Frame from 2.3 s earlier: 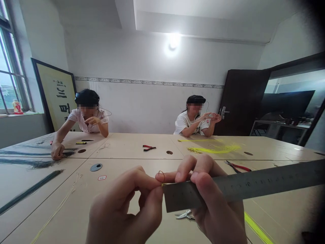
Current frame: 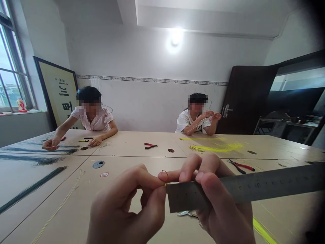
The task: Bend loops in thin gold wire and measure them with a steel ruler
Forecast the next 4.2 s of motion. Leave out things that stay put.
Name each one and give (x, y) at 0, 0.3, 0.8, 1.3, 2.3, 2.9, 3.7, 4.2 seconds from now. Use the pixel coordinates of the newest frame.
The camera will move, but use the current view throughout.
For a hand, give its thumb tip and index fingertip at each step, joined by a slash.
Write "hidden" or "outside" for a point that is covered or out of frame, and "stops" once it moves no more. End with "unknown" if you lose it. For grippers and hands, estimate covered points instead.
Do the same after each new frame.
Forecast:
left hand: (148, 184)/(163, 195) (149, 182)/(162, 195) (149, 182)/(159, 199) (149, 183)/(160, 200) (148, 182)/(157, 201) stops

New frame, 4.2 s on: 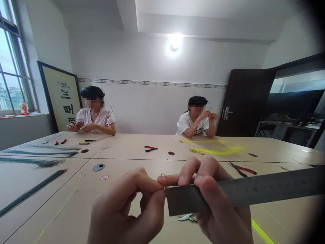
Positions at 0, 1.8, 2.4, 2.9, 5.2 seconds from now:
steel ruler: (245, 191) (246, 191) (247, 192) (248, 191) (267, 193)
right hand: (199, 173)/(201, 191) (198, 173)/(200, 190) (199, 173)/(201, 190) (197, 173)/(199, 188) (268, 197)/(266, 198)

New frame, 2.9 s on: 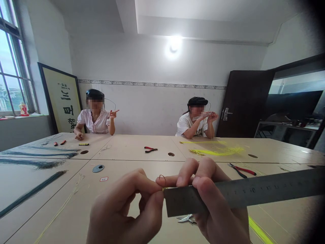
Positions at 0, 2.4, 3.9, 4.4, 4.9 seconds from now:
steel ruler: (244, 192) (266, 194) hidden hidden (94, 203)
right hand: (195, 174)/(196, 190) (267, 198)/(265, 199) unknown

